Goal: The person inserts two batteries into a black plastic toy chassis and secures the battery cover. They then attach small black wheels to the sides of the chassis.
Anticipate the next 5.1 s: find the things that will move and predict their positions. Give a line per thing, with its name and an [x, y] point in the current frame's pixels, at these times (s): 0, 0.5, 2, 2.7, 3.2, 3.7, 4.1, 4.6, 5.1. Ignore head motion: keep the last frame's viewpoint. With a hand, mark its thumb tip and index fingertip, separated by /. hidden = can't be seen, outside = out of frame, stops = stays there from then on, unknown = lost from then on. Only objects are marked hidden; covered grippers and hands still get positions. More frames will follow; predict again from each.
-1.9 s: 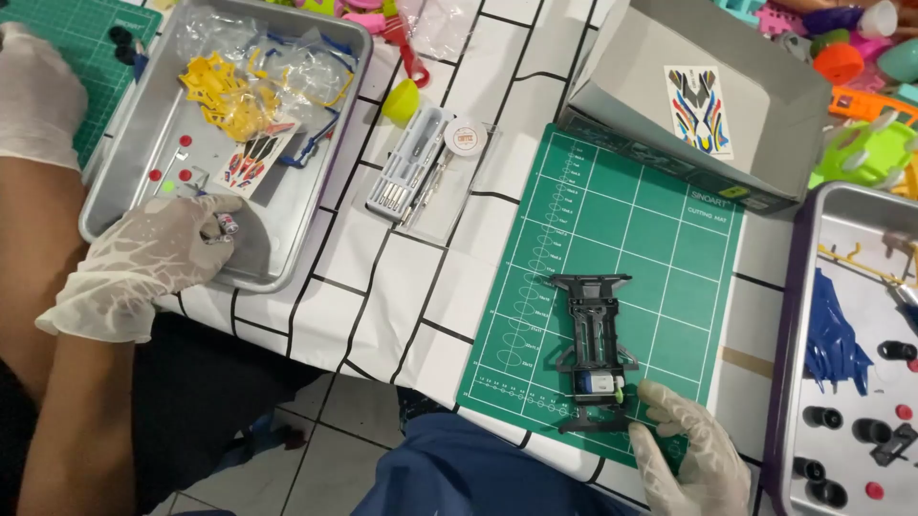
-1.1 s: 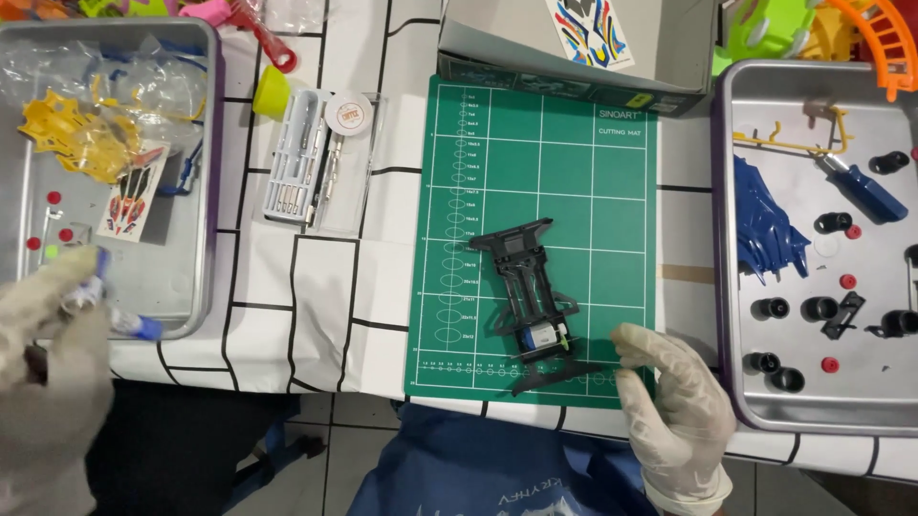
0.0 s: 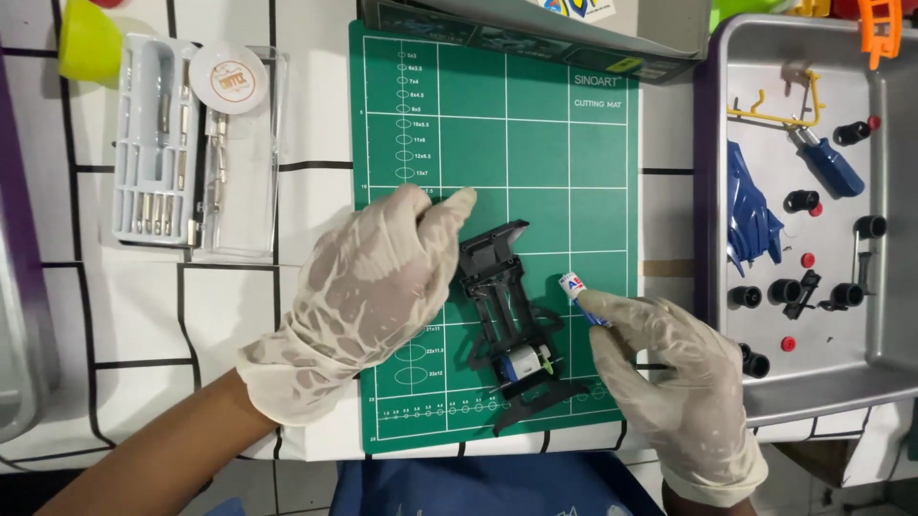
black toy car chassis: [511, 327] [508, 324] [494, 319] [488, 316] [495, 320] [503, 324] [508, 333] [495, 354] [502, 349]
blue and white AA battery: [584, 300] [575, 286] [503, 304] [506, 306] [518, 312] [586, 302] [571, 296] [549, 298] [558, 294]
left hand: [464, 212]/[414, 251] [462, 352]/[463, 212] [453, 282]/[412, 306] [457, 280]/[422, 298] [468, 270]/[426, 266] [448, 297]/[430, 244] [456, 302]/[471, 258] [465, 304]/[478, 271] [470, 298]/[490, 260]
right hand: [596, 331]/[586, 299] [571, 317]/[580, 253] [502, 321]/[501, 266] [505, 326]/[504, 264] [523, 312]/[534, 269] [529, 296]/[531, 263] [494, 305]/[492, 274] [480, 324]/[468, 292] [491, 314]/[480, 292]

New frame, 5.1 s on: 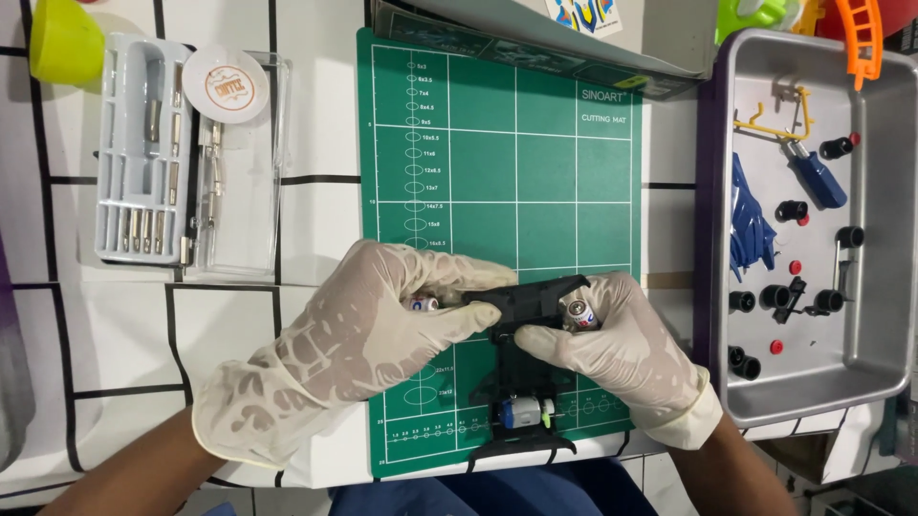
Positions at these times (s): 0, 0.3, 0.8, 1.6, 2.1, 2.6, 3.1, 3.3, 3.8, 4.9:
black toy car chassis: [522, 368] [519, 354] [548, 390] [522, 340] [513, 325] [506, 330] [498, 348] [497, 346] [496, 335] [503, 334]
blue and white AA battery: [581, 314] [586, 304] [588, 306] [591, 309] [589, 298] [530, 323] [523, 330] [525, 333] [512, 328] [511, 350]
blue and white AA battery: [422, 304] [437, 314] [456, 338] [440, 308] [442, 306] [443, 310] [455, 304] [454, 307] [449, 313] [444, 319]
left hand: [497, 322]/[514, 282] [511, 328]/[510, 313] [529, 352]/[522, 351] [497, 296]/[464, 320] [500, 295]/[491, 289] [494, 298]/[501, 292] [497, 306]/[474, 321] [501, 310]/[478, 311] [495, 305]/[474, 303] [494, 308]/[491, 297]
right hand: [514, 335]/[500, 311] [531, 321]/[598, 341] [585, 346]/[492, 314] [592, 302]/[569, 277] [584, 313]/[603, 264] [524, 327]/[545, 290] [519, 326]/[536, 292] [521, 330]/[539, 295] [505, 338]/[573, 323] [510, 355]/[536, 307]

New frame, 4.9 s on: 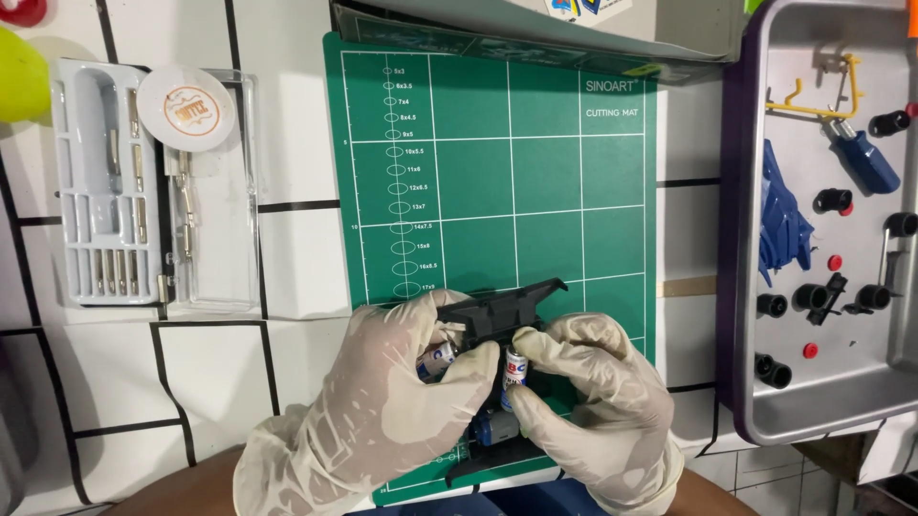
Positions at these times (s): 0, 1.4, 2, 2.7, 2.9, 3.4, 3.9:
black toy car chassis: [498, 383] [517, 375] [521, 379] [517, 411] [517, 411] [517, 392] [498, 374]
blue and white AA battery: [514, 378] [527, 371] [529, 362] [523, 336] stops
blue and white AA battery: [436, 360] [445, 359] [429, 351] [445, 365] [518, 406] [576, 405] [503, 394]
left hand: [489, 347]/[486, 332] [504, 348]/[516, 316] [494, 347]/[487, 346] [454, 341]/[475, 315] [521, 393]/[519, 410] [471, 337]/[481, 261] [470, 315]/[461, 261]
right hand: [511, 388]/[536, 341] [529, 379]/[540, 314] [537, 374]/[552, 296] [566, 360]/[598, 317] [531, 428]/[564, 362] [554, 388]/[554, 377] [511, 434]/[494, 381]

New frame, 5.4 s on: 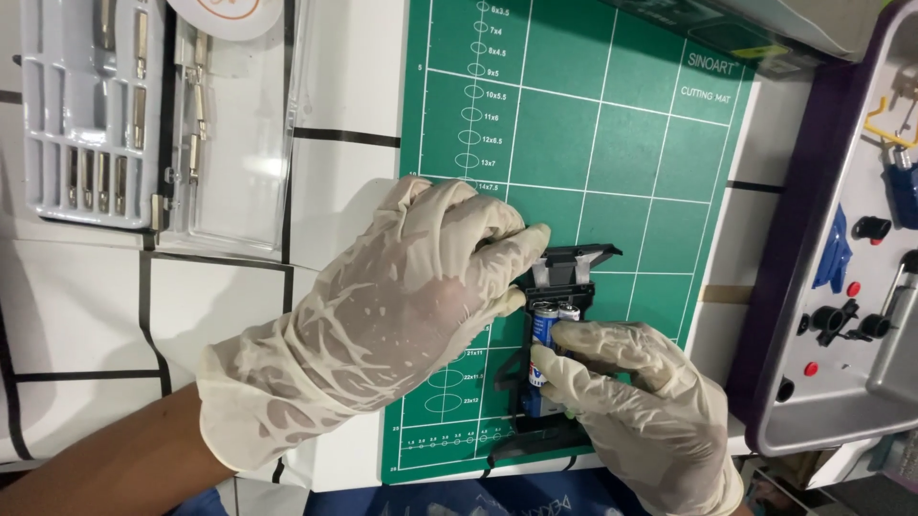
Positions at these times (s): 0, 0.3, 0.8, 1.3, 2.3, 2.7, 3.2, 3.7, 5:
left hand: [516, 287]/[534, 231] [515, 287]/[534, 232] [518, 288]/[532, 231] [520, 294]/[541, 220] [514, 276]/[531, 233] [518, 272]/[538, 233] [514, 269]/[533, 232] [518, 273]/[536, 236] [504, 268]/[528, 236]
right hand: [535, 375]/[545, 365] [536, 387]/[550, 361] [543, 379]/[542, 361] [569, 377]/[549, 355] [554, 394]/[554, 364] [551, 388]/[546, 369] [555, 388]/[549, 363] [546, 383]/[542, 370] [548, 381]/[543, 365]

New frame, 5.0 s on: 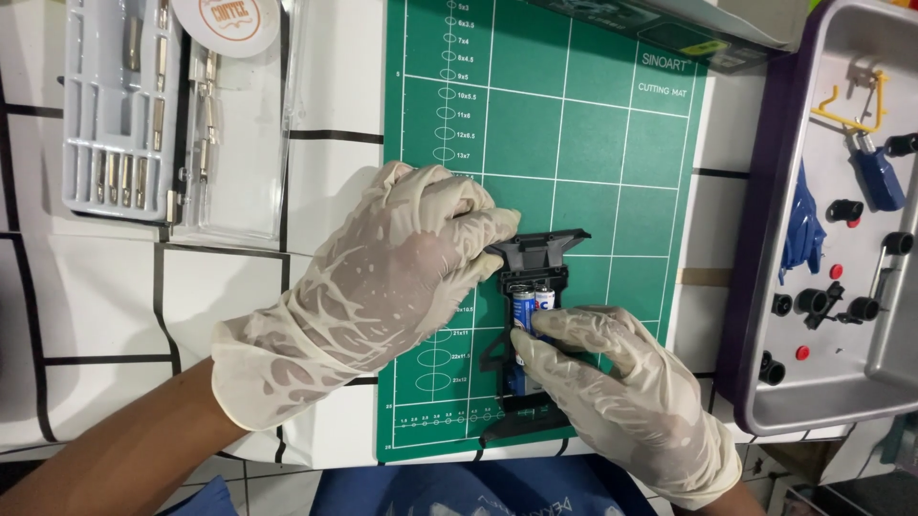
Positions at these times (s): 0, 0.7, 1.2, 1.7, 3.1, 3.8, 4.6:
left hand: [483, 254]/[505, 225] [432, 187]/[477, 188] [496, 255]/[509, 222] [474, 255]/[509, 176] [488, 379]/[481, 394] [469, 348]/[482, 324] [463, 349]/[483, 330]
right hand: [528, 359]/[519, 339] [528, 351]/[521, 334] [545, 351]/[524, 337] [556, 356]/[524, 338] [571, 364]/[530, 335] [551, 359]/[525, 338] [538, 366]/[523, 333]

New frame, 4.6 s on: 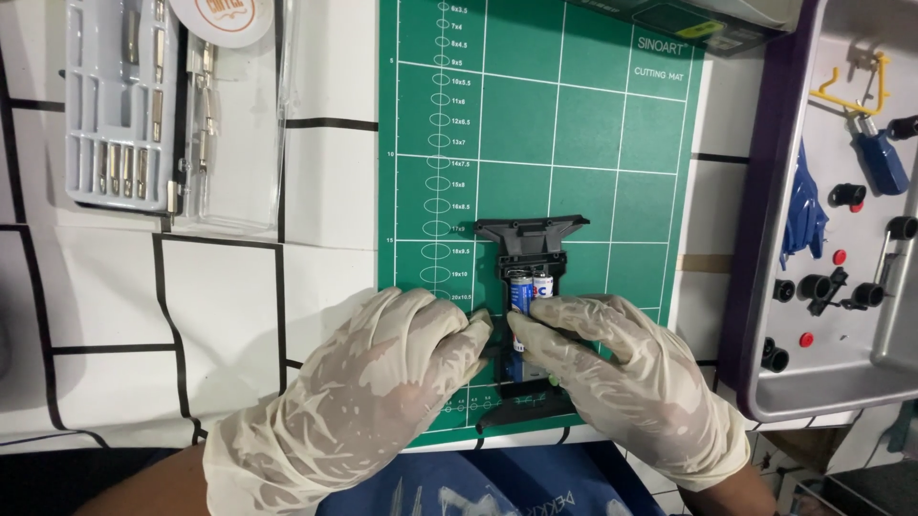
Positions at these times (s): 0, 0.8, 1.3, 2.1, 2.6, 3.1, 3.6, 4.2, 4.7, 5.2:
black toy car chassis: [529, 322] [529, 321] [530, 322] [528, 318] [530, 334] [550, 370] stops
blue and white AA battery: [542, 290] [542, 290] [542, 290] [542, 290] [542, 290] [542, 290] [543, 283] [746, 342] hidden hidden
blue and white AA battery: [521, 310] [520, 309] [521, 308] [520, 306] [545, 342] [680, 357] [595, 316] [693, 423] hidden hidden
left hand: [457, 338]/[476, 319] [457, 330]/[468, 319] [463, 325]/[466, 321] [485, 398]/[458, 342] [487, 403]/[483, 394] [503, 428]/[499, 412] [542, 303]/[561, 221] [650, 433]/[651, 265] [276, 414]/[344, 391] outside
right hand: [532, 354]/[516, 320] [533, 346]/[517, 320] [533, 347]/[516, 319] [548, 342]/[521, 322] [535, 377]/[543, 331] [706, 368]/[653, 332] [547, 347]/[559, 284] [742, 414]/[728, 345] [501, 505]/outside [694, 411]/[765, 326]

